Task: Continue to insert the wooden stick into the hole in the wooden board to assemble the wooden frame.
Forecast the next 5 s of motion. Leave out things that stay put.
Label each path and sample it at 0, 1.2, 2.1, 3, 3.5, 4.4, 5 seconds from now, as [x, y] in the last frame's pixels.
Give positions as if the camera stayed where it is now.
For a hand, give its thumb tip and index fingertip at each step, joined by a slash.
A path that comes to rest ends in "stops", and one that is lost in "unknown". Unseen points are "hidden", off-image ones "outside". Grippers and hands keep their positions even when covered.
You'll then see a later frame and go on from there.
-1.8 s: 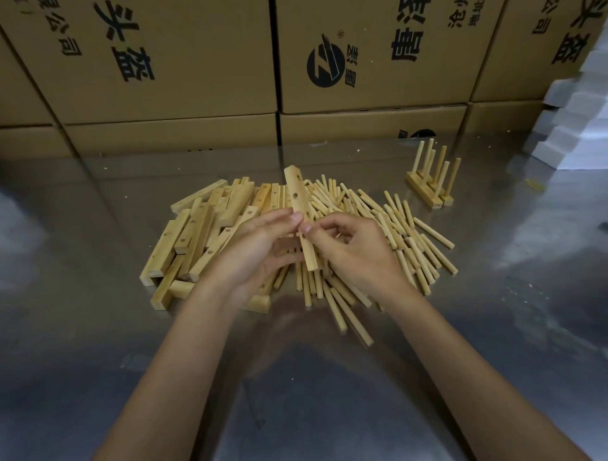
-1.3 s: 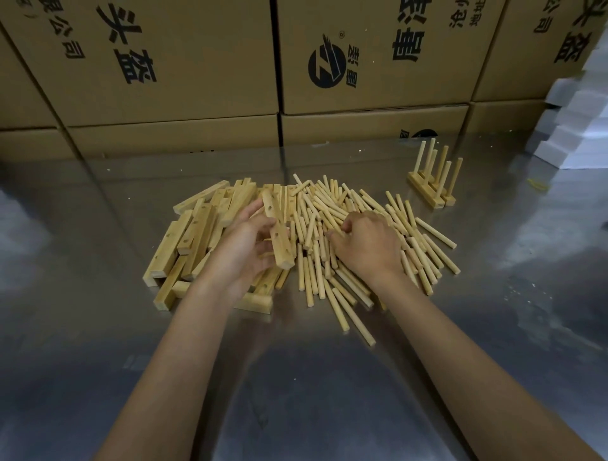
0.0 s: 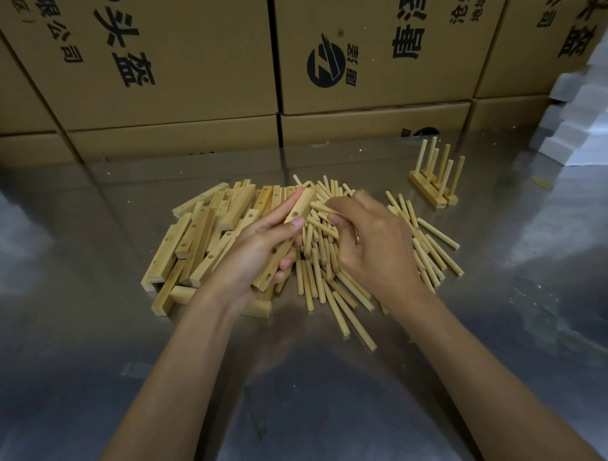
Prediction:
wooden board with holes: [284, 240] [278, 277] [250, 213] [261, 235] [277, 236] [289, 214] [241, 222]
wooden stick: [331, 211] [315, 235] [287, 190] [292, 183] [317, 191] [336, 200] [275, 184]
wooden stick: hidden hidden hidden [317, 221] [312, 229] [324, 236] [277, 211]
left hand: [306, 223]/[306, 188] [303, 205]/[309, 217] [250, 196]/[268, 210] [257, 210]/[279, 219] [276, 212]/[294, 228] [292, 205]/[297, 184] [231, 202]/[238, 205]
right hand: [339, 215]/[328, 207] [313, 234]/[320, 258] [324, 263]/[340, 273] [334, 231]/[330, 223] [321, 232]/[306, 224] [313, 231]/[305, 239] [307, 282]/[294, 286]

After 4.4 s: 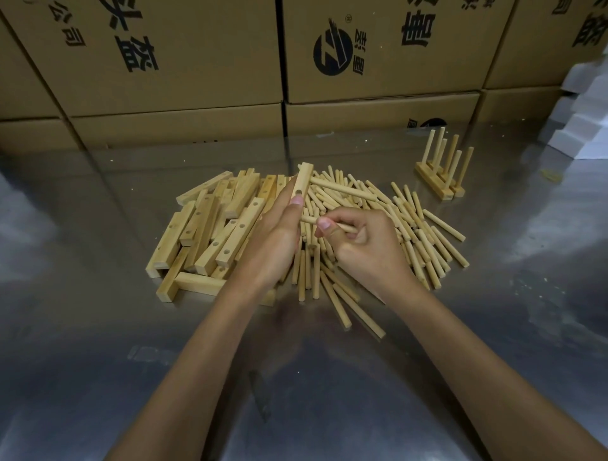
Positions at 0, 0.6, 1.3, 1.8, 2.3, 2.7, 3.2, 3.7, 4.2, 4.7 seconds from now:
wooden board with holes: [295, 202] [245, 210] [252, 215] [254, 221] [256, 217] [268, 216] [265, 199] [272, 196] [282, 214] [286, 199]
wooden stick: [343, 188] [279, 171] [289, 179] [288, 174] [288, 174] [303, 175] [303, 165] [315, 167] [321, 183] [330, 174]
wooden stick: [331, 224] [281, 199] [288, 206] [286, 198] [291, 199] [305, 205] [305, 201] [312, 203] [318, 213] [325, 212]
wooden stick: hidden [312, 280] [315, 278] [302, 227] [293, 244] [299, 244] [299, 243] [299, 246] [294, 251] [318, 255]
left hand: [298, 192]/[304, 172] [236, 188]/[243, 192] [250, 193]/[261, 193] [253, 200]/[272, 219] [246, 195]/[270, 208] [260, 192]/[283, 202] [259, 185]/[281, 216] [268, 186]/[278, 189] [273, 195]/[283, 203] [279, 189]/[281, 183]
right hand: [319, 219]/[311, 227] [311, 270]/[298, 274] [318, 283]/[303, 283] [302, 233]/[294, 227] [294, 250]/[285, 240] [298, 251]/[287, 242] [295, 246]/[291, 238] [301, 246]/[289, 247] [306, 256]/[294, 253] [299, 255]/[307, 270]

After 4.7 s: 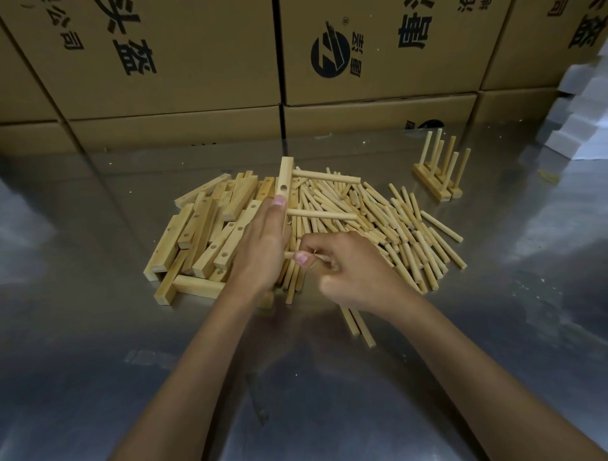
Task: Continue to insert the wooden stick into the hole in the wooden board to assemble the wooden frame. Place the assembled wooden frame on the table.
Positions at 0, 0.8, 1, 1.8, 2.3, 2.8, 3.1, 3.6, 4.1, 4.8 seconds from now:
wooden board with holes: [283, 202] [285, 199] [354, 190] [434, 199] [425, 189] stops
wooden stick: [327, 177] [279, 144] [341, 141] [426, 163] [413, 154] stops
wooden stick: [322, 215] [312, 166] [372, 156] [443, 175] [430, 163] stops
wooden stick: [315, 258] [348, 188] [407, 176] [464, 189] [450, 172] stops
wooden board with holes: [237, 235] [237, 235] [237, 235] [237, 235] [237, 235] [237, 235] [243, 232] [254, 233] [258, 223] [289, 235]
left hand: [276, 191]/[278, 185] [289, 193]/[301, 199] [301, 208]/[304, 198] [296, 219]/[303, 205] [285, 224]/[299, 207] [245, 232]/[235, 226] [249, 234]/[235, 223] [256, 233]/[249, 220] [257, 233]/[249, 200] [287, 205]/[297, 211]
right hand: [296, 257]/[305, 272] [321, 222]/[322, 222] [383, 204]/[385, 204] [446, 209]/[455, 208] [449, 199]/[458, 195] [337, 225]/[332, 222] [324, 243]/[318, 242] [323, 248]/[316, 247] [322, 248]/[315, 246] [319, 228]/[313, 218]

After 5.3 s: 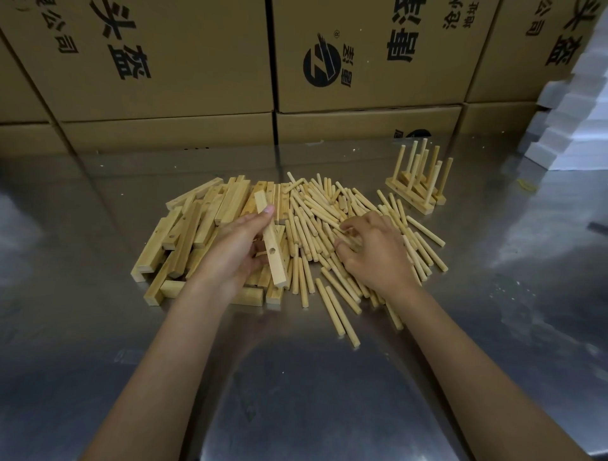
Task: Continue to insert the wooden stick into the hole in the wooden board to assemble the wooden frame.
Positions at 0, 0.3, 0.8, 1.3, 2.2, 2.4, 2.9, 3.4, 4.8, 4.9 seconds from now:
wooden board with holes: [270, 239] [274, 241] [275, 245] [266, 248] [271, 252] [279, 254] [266, 238] [251, 231] [276, 236] [278, 237]
wooden stick: hidden hidden [330, 216] [318, 216] [319, 220] [324, 223] [313, 203] [274, 178] [314, 200] [314, 200]
left hand: [274, 210]/[277, 215] [278, 211]/[280, 216] [283, 207]/[293, 214] [287, 216]/[293, 199] [293, 218]/[299, 205] [300, 219]/[306, 202] [276, 205]/[286, 205] [245, 202]/[273, 220] [276, 203]/[282, 205] [278, 203]/[276, 201]
right hand: [336, 238]/[341, 225] [321, 245]/[337, 251] [340, 217]/[338, 214] [328, 218]/[316, 204] [326, 221]/[320, 218] [330, 224]/[324, 227] [359, 190]/[342, 201] [333, 220]/[333, 224] [313, 231]/[302, 238] [310, 233]/[301, 239]

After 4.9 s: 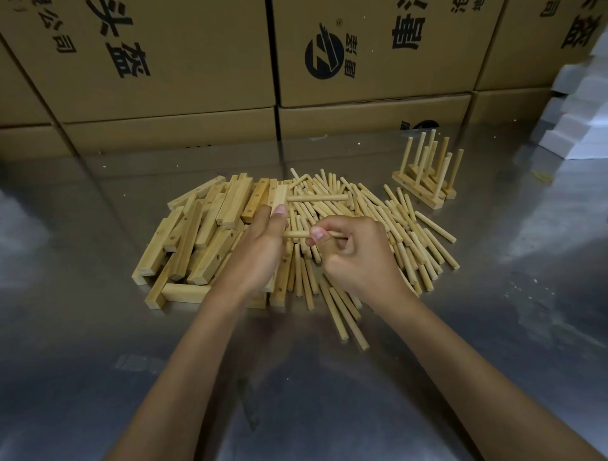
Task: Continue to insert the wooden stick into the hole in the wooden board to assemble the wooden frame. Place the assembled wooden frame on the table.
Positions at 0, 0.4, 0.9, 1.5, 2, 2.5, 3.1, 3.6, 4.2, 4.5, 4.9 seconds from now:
wooden board with holes: [279, 238] [264, 231] [255, 231] [258, 232] [262, 228] [271, 221] [264, 221] [274, 208] [423, 198] [456, 216] [456, 216]
wooden stick: [317, 198] [294, 185] [290, 187] [285, 181] [294, 180] [310, 184] [286, 170] [262, 151] [403, 158] [438, 179] [433, 180]
wooden stick: [315, 234] [299, 213] [292, 215] [290, 205] [298, 212] [308, 219] [299, 201] [298, 175] [444, 176] [467, 188] [462, 189]
wooden stick: hidden hidden hidden [288, 245] [289, 255] [288, 264] [303, 241] [334, 200] [473, 184] [503, 201] [496, 202]
left hand: [280, 202]/[279, 199] [256, 201]/[274, 207] [252, 204]/[263, 208] [254, 205]/[275, 218] [253, 201]/[276, 203] [264, 195]/[281, 196] [253, 195]/[273, 202] [272, 195]/[275, 189] [294, 220]/[294, 210] [290, 223]/[295, 214] [286, 223]/[295, 215]
right hand: [314, 232]/[305, 239] [346, 191]/[325, 208] [323, 283]/[342, 291] [297, 250]/[292, 248] [303, 253]/[293, 256] [300, 271]/[298, 275] [317, 217]/[307, 232] [308, 236]/[308, 232] [447, 213]/[457, 205] [483, 227]/[489, 225] [478, 229]/[496, 226]

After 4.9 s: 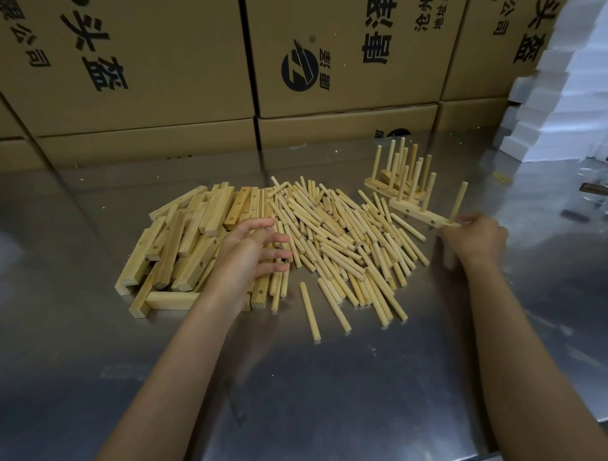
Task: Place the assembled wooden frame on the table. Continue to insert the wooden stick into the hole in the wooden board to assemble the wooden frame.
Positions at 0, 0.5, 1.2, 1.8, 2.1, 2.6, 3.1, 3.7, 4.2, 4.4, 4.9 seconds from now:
wooden board with holes: [195, 263] [195, 263] [258, 240] [320, 217] [279, 234] [257, 236] [257, 245] [254, 258] [261, 260] stops
wooden stick: hidden hidden hidden hidden hidden [337, 285] [314, 228] [308, 225] [301, 228] [300, 234] [301, 235]
left hand: [267, 228]/[275, 221] [257, 229]/[269, 223] [214, 224]/[198, 232] [285, 228]/[297, 245] [274, 226]/[287, 222] [260, 226]/[250, 210] [267, 238]/[280, 205] [273, 231]/[281, 211] [280, 216]/[282, 213] [285, 226]/[286, 219] [287, 225]/[288, 219]
right hand: [445, 227]/[461, 224] [384, 221]/[379, 225] [310, 254]/[317, 262] [333, 195]/[321, 213] [318, 202]/[313, 222] [319, 281]/[334, 279] [303, 226]/[303, 225] [301, 228]/[301, 225] [303, 229]/[303, 239] [303, 230]/[302, 253] [305, 232]/[308, 252]

